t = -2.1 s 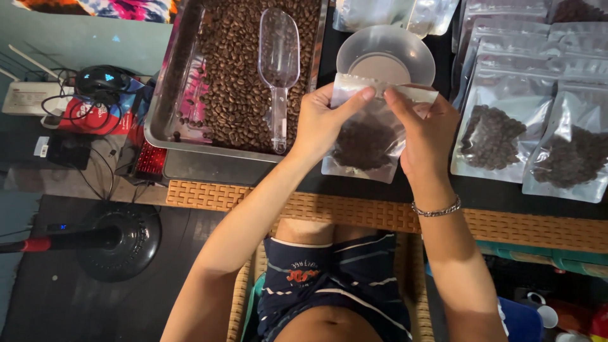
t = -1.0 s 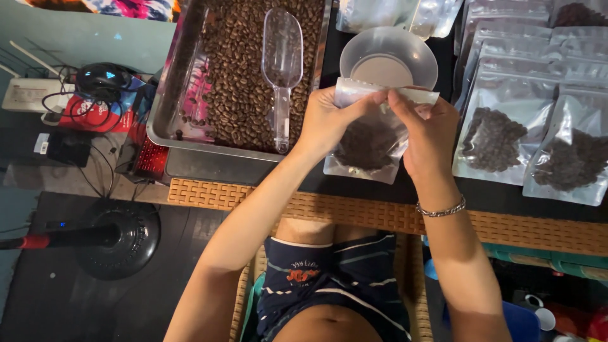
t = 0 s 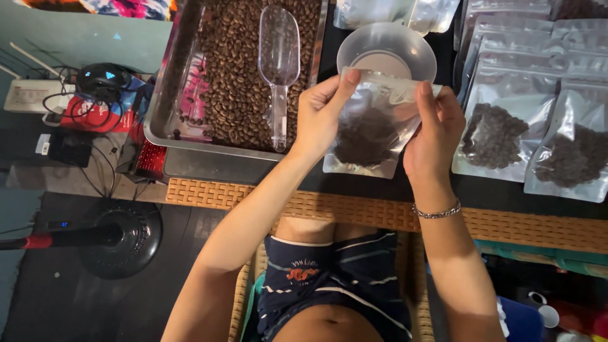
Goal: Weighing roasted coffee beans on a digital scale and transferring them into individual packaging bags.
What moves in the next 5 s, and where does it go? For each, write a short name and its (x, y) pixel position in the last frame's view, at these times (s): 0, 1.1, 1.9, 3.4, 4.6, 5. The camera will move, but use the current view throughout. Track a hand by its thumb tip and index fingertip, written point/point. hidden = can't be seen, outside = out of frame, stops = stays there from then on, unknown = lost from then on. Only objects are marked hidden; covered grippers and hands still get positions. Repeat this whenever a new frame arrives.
clear zip pouch filled with coffee beans: (373, 126) (415, 102) (547, 4) outside stops
empty silvery zip pouch: hidden hidden hidden outside outside (416, 0)
left hand: (353, 77)/(362, 81) (397, 119)/(380, 125) outside/(483, 1) (289, 37)/(252, 17) (286, 26)/(263, 2) (322, 31)/(321, 4)
right hand: (428, 86)/(426, 107) (442, 113)/(429, 127) outside (414, 64)/(411, 60) outside/(463, 0) (448, 37)/(450, 41)

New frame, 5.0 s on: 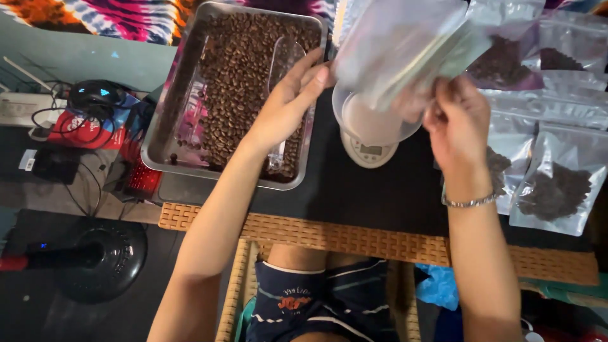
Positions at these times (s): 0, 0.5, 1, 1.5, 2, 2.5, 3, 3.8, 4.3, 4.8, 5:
empty silvery zip pouch: (409, 52) (394, 90) (394, 88) (387, 120) (356, 184) (358, 168) (345, 178) (348, 174) (372, 208) (371, 185) (368, 190)
left hand: (323, 76)/(322, 48) (325, 86)/(331, 81) (318, 79)/(329, 75) (325, 107)/(333, 105) (362, 142)/(370, 143) (368, 138)/(371, 132) (371, 150)/(352, 151) (370, 148)/(367, 143) (383, 165)/(363, 171) (384, 175)/(377, 164) (386, 171)/(370, 175)
right hand: (437, 83)/(438, 86) (440, 109)/(442, 120) (443, 106)/(454, 121) (437, 133)/(430, 109) (383, 171)/(384, 151) (384, 145)/(391, 124) (383, 144)/(390, 134) (391, 157)/(385, 160) (394, 178)/(411, 183) (403, 172)/(393, 168) (386, 181)/(385, 170)

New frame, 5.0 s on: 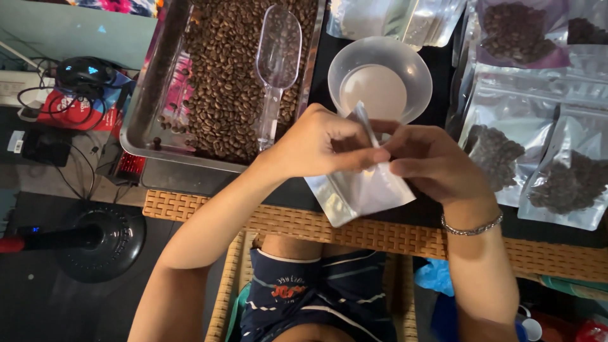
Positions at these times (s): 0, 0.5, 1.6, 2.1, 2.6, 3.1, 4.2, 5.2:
left hand: (383, 159)/(365, 162) (385, 161)/(374, 161) (379, 166)/(371, 161) (378, 170)/(370, 161) (375, 165)/(369, 158) (373, 166)/(373, 157) (370, 156)/(345, 167) (380, 148)/(381, 142)
right hand: (383, 170)/(383, 157) (380, 182)/(382, 158) (375, 180)/(383, 168) (370, 181)/(375, 176) (373, 168)/(375, 173) (377, 171)/(383, 177) (393, 148)/(396, 157) (392, 180)/(381, 166)

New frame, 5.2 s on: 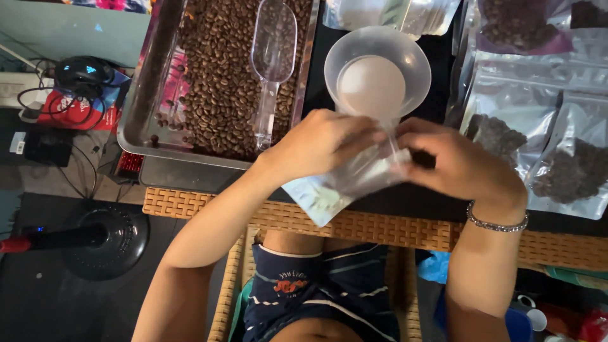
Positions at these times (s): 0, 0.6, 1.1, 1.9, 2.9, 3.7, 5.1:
empty silvery zip pouch: (350, 177) (347, 186) (351, 194) (360, 199) (361, 199) (358, 202) (368, 210)
left hand: (378, 141)/(380, 135) (381, 145)/(381, 158) (387, 140)/(373, 162) (388, 199)/(388, 133) (396, 230)/(389, 165) (395, 207)/(367, 146) (363, 223)/(338, 171)
right hand: (391, 174)/(380, 160) (394, 182)/(389, 153) (382, 190)/(374, 165) (394, 195)/(380, 161) (388, 210)/(389, 173) (413, 194)/(411, 168) (428, 153)/(414, 140)

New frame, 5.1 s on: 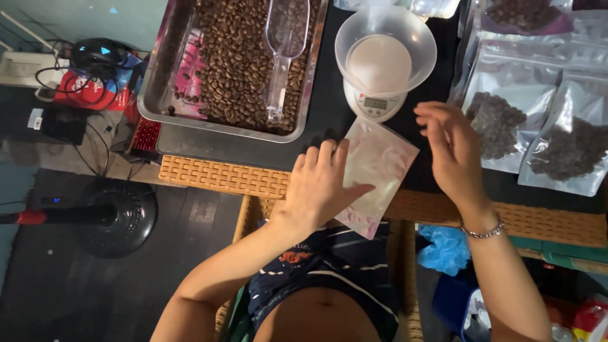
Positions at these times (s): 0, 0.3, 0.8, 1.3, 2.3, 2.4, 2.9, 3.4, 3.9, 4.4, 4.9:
clear plastic scoop: (285, 41) (285, 41) (281, 36) (280, 66) (253, 99) (256, 78) (267, 27) (271, 8) (275, 12) (285, 27) (346, 24)
left hand: (367, 192)/(345, 141) (319, 132)/(297, 119) (263, 89)/(249, 80) (283, 91)/(264, 73) (229, 41)/(238, 27) (227, 39)/(235, 26) (230, 45)/(240, 33) (229, 44)/(239, 32) (224, 39)/(229, 23) (188, 4)/outside outside
right hand: (431, 120)/(418, 110) (446, 132)/(438, 126) (385, 143)/(376, 135) (273, 105)/(266, 64) (260, 143)/(261, 120) (253, 131)/(254, 111) (250, 77)/(256, 50) (262, 35)/(271, 20) (285, 56)/(281, 46) (331, 90)/(320, 74) (431, 54)/(426, 45)

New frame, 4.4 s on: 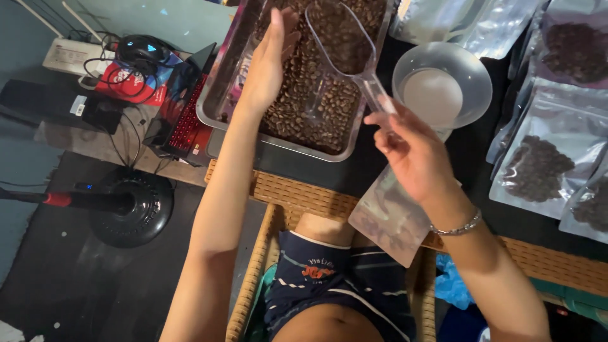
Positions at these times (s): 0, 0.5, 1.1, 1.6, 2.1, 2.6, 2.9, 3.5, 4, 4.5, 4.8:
clear plastic scoop: (349, 52) (407, 54) (518, 67) (532, 72) (531, 78) stops
left hand: (275, 26)/(291, 9) (315, 10)/(354, 8) (412, 57)/(400, 31) (416, 74)/(402, 49) (408, 68)/(399, 51) (409, 68)/(398, 53) (410, 68)/(399, 52) (394, 116)/(386, 90) (419, 141)/(411, 75) (419, 127)/(410, 77) (419, 120)/(397, 72)
right hand: (392, 118)/(381, 101) (493, 95)/(490, 87) outside/(600, 101) outside/(602, 110) outside/(607, 109) outside/(606, 109) outside outside outside/(607, 111) outside/(606, 111) outside

